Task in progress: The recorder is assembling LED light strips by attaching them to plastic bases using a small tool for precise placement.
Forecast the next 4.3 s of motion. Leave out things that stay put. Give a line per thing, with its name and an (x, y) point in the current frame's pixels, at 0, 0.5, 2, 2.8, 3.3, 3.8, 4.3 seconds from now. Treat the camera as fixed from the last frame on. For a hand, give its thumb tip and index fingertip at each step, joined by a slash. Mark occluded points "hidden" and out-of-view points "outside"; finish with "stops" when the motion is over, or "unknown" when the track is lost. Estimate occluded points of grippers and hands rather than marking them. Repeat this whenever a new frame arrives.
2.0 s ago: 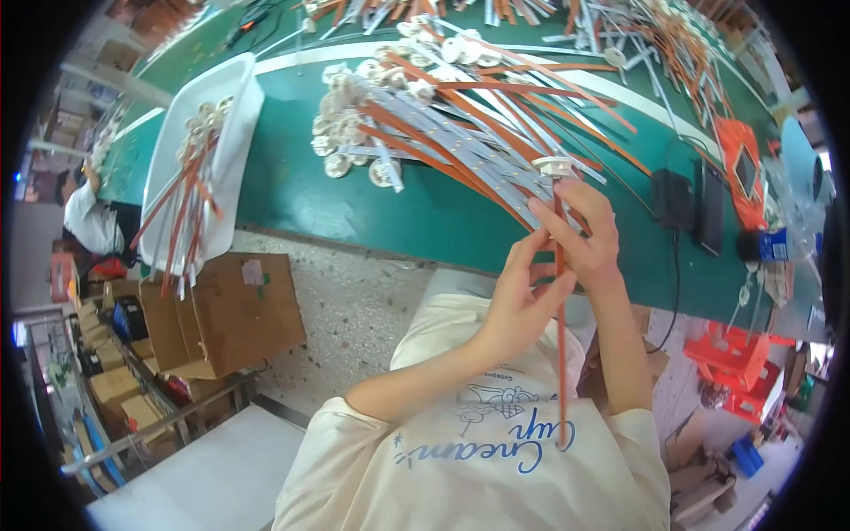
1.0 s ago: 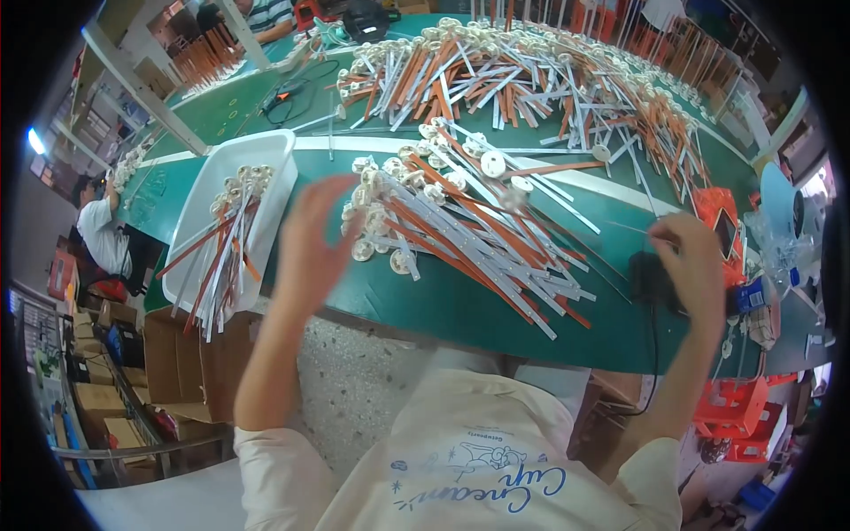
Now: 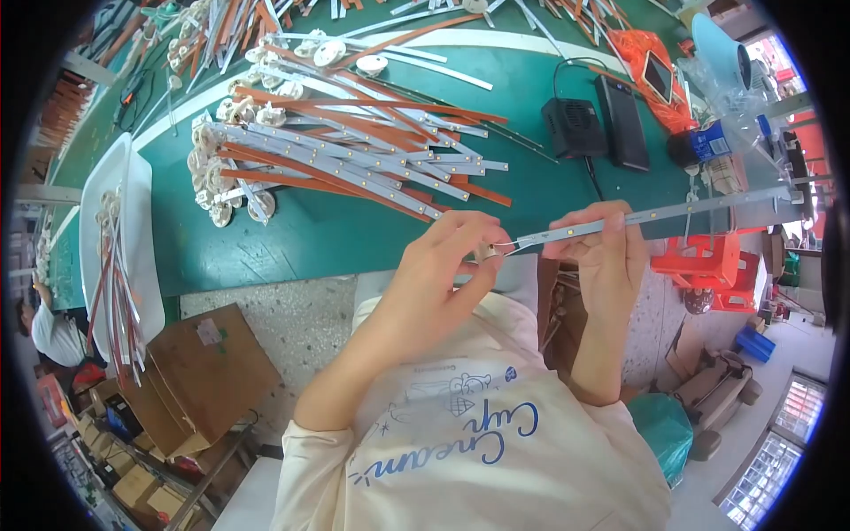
LED strip with round white base: (631, 219) (617, 226) (605, 258) (385, 217) hidden hidden hidden
LED strip with round white base: hidden hidden hidden hidden (376, 97) (577, 147) (621, 189)
left hand: (492, 264)/(501, 239) (488, 234)/(494, 208) (498, 253)/(478, 202) (395, 244)/(378, 199) (139, 215)/(121, 185) (453, 175)/(439, 170) (464, 220)/(460, 189)
right hand: (620, 211)/(582, 213) (552, 228)/(556, 211) (535, 242)/(556, 227) (429, 142)/(418, 110) (469, 95)/(454, 80) (565, 195)/(543, 135) (578, 172)/(558, 169)

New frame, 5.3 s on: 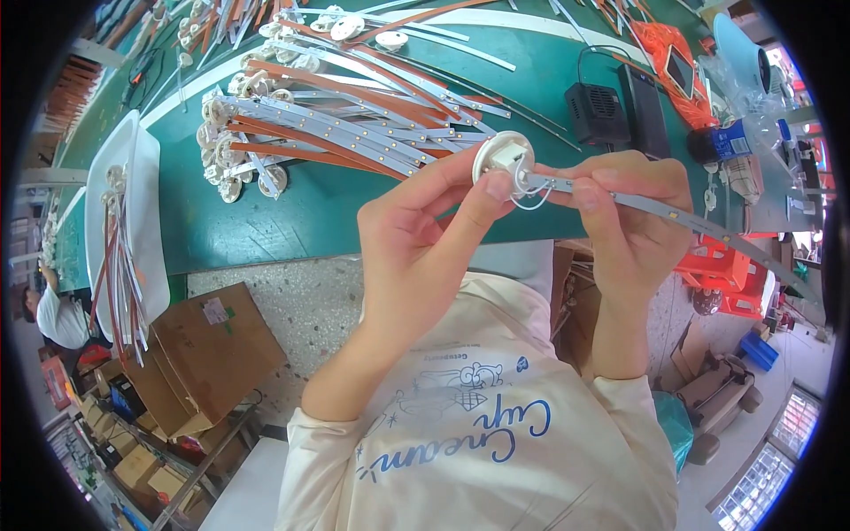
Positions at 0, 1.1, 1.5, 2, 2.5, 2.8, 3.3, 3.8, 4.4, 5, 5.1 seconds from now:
LED strip with round white base: (653, 208) (642, 168) (590, 130) (183, 164) hidden hidden hidden hidden hidden hidden hidden
LED strip with round white base: hidden hidden hidden hidden (405, 6) outside (500, 26) (636, 119) (648, 179) (627, 174) (623, 170)
left hand: (502, 180)/(502, 140) (493, 173)/(473, 118) (446, 139)/(424, 105) (68, 163)/(77, 143) (131, 120)/(112, 104) (353, 75)/(344, 23) (481, 122)/(480, 108) (520, 222)/(511, 198) (494, 209)/(506, 191) (465, 204)/(496, 179) (468, 207)/(498, 175)
right hand: (574, 193)/(603, 169) (540, 146)/(551, 136) (477, 118)/(472, 106) (435, 122)/(426, 100) (450, 13)/(440, 12) outside (600, 23)/(609, 1) (616, 104)/(575, 109) (630, 155)/(603, 145) (597, 131)/(602, 162) (592, 130)/(601, 153)

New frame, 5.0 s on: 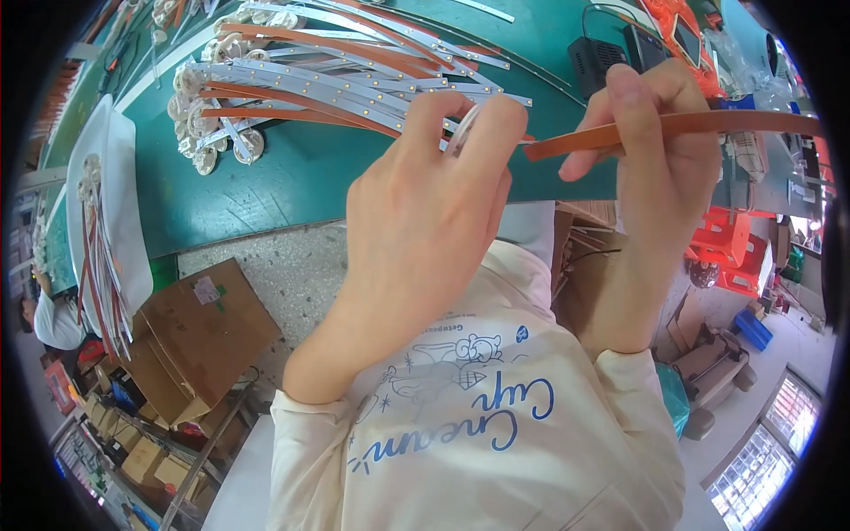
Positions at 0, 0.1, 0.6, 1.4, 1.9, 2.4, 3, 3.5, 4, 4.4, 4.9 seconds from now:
LED strip with round white base: (657, 127) (653, 122) (655, 159) (671, 158) (675, 177) (674, 187) (663, 193) (679, 197) (518, 144) (439, 211) (376, 214)
left hand: (464, 157)/(500, 128) (467, 161)/(502, 123) (466, 137)/(506, 104) (510, 120)/(499, 57) (513, 130)/(508, 69) (522, 145)/(521, 83) (506, 153)/(518, 98) (508, 157)/(535, 87) (534, 185)/(490, 98) (454, 131)/(467, 118) (351, 115)/(384, 130)
right hand: (625, 74)/(628, 112) (618, 72)/(627, 101) (639, 111)/(641, 109) (622, 115)/(635, 88) (608, 137)/(632, 123) (606, 149)/(630, 135) (594, 155)/(616, 137) (598, 154)/(628, 141) (479, 73)/(458, 43) (491, 30)/outside (460, 52)/(449, 25)

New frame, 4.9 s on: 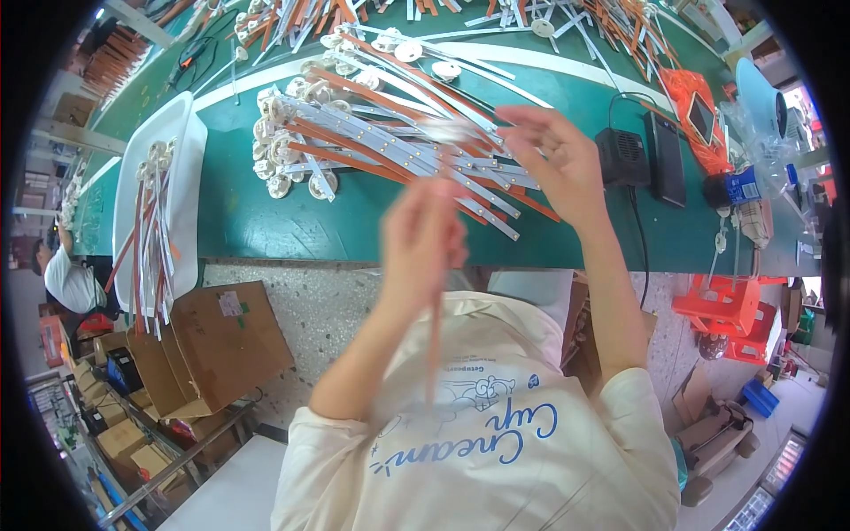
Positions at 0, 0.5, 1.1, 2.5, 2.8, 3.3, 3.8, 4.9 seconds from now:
LED strip with round white base: (438, 259) (150, 227) hidden hidden hidden hidden hidden hidden
LED strip with round white base: hidden (474, 95) (565, 88) (674, 250) (666, 276) (679, 258) (678, 255) (663, 242)
left hand: (433, 181)/(453, 197) (147, 141)/(142, 137) (521, 143)/(522, 130) (564, 212)/(568, 170) (562, 230)/(569, 200) (558, 220)/(584, 187) (572, 215)/(551, 150) (541, 211)/(524, 156)
right hand: (514, 144)/(509, 120) (533, 131)/(532, 116) (685, 167)/(693, 154) (615, 219)/(625, 205) (603, 237)/(630, 226) (597, 226)/(616, 209) (605, 216)/(627, 204) (581, 197)/(600, 191)

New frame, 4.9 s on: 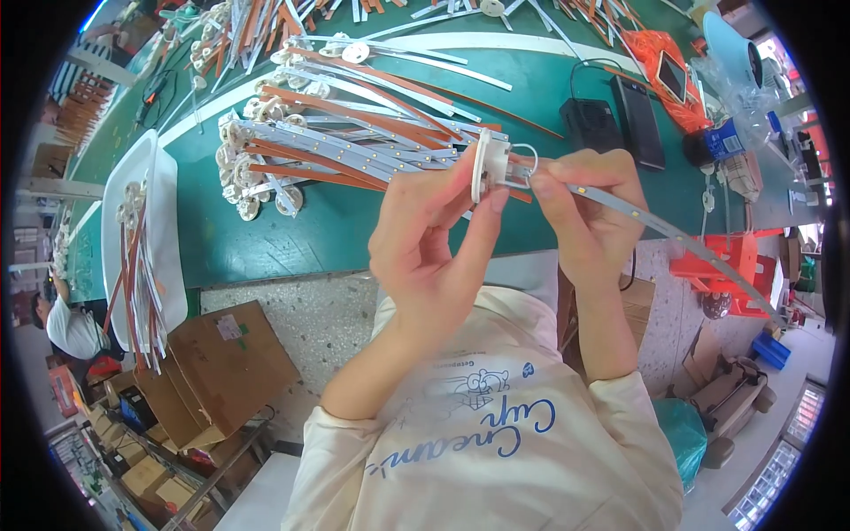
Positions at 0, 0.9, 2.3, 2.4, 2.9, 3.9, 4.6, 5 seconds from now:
LED strip with round white base: hidden (452, 85) (645, 164) (640, 157) (659, 43) (543, 98) stops
LED strip with round white base: (412, 52) (412, 52) (412, 52) (412, 52) (412, 52) (383, 52) (613, 134) (644, 169)
left hand: (498, 201)/(467, 145) (125, 226)/(111, 205) (529, 234)/(533, 216) (523, 247)/(530, 224) (406, 265)/(410, 252) (373, 291)/(377, 279) (456, 139)/(440, 88) (519, 186)/(513, 180)
right hand: (538, 179)/(558, 169) (540, 121)/(534, 111) (597, 172)/(579, 170) (591, 190)/(583, 185) (609, 63)/(602, 58) (451, 57)/(452, 51) (782, 125)/(770, 87) (590, 163)/(571, 147)

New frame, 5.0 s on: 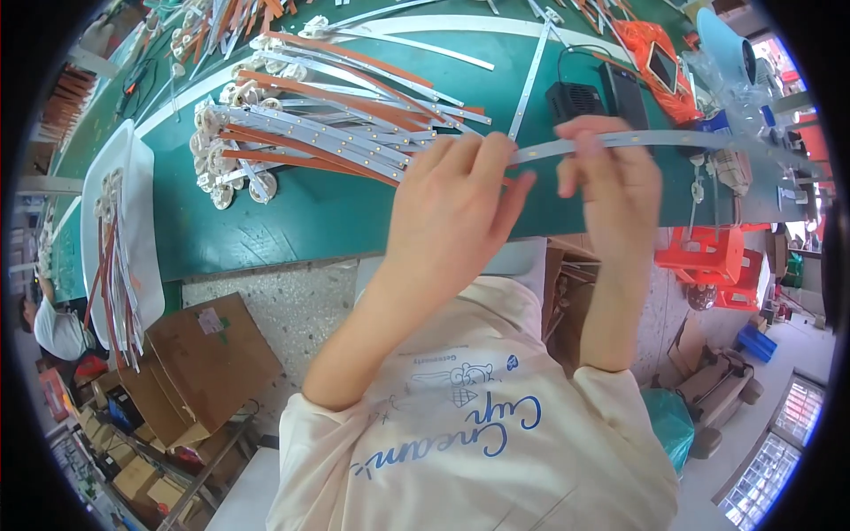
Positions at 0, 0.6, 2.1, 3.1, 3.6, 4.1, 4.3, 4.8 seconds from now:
LED strip with round white base: (637, 139) (629, 174) (639, 236) (622, 220) (640, 221) (644, 223) (643, 222) (644, 230)
left hand: (499, 167)/(492, 159) (492, 221)/(474, 147) (506, 215)/(512, 192) (489, 201)/(520, 159) (504, 200)/(489, 140) (499, 201)/(482, 145) (504, 205)/(489, 148) (497, 211)/(479, 174)
right hand: (574, 141)/(554, 125) (588, 174)/(572, 159) (562, 214)/(583, 193) (574, 194)/(577, 181) (573, 193)/(582, 176) (580, 194)/(587, 180) (589, 197)/(599, 182) (578, 200)/(599, 190)

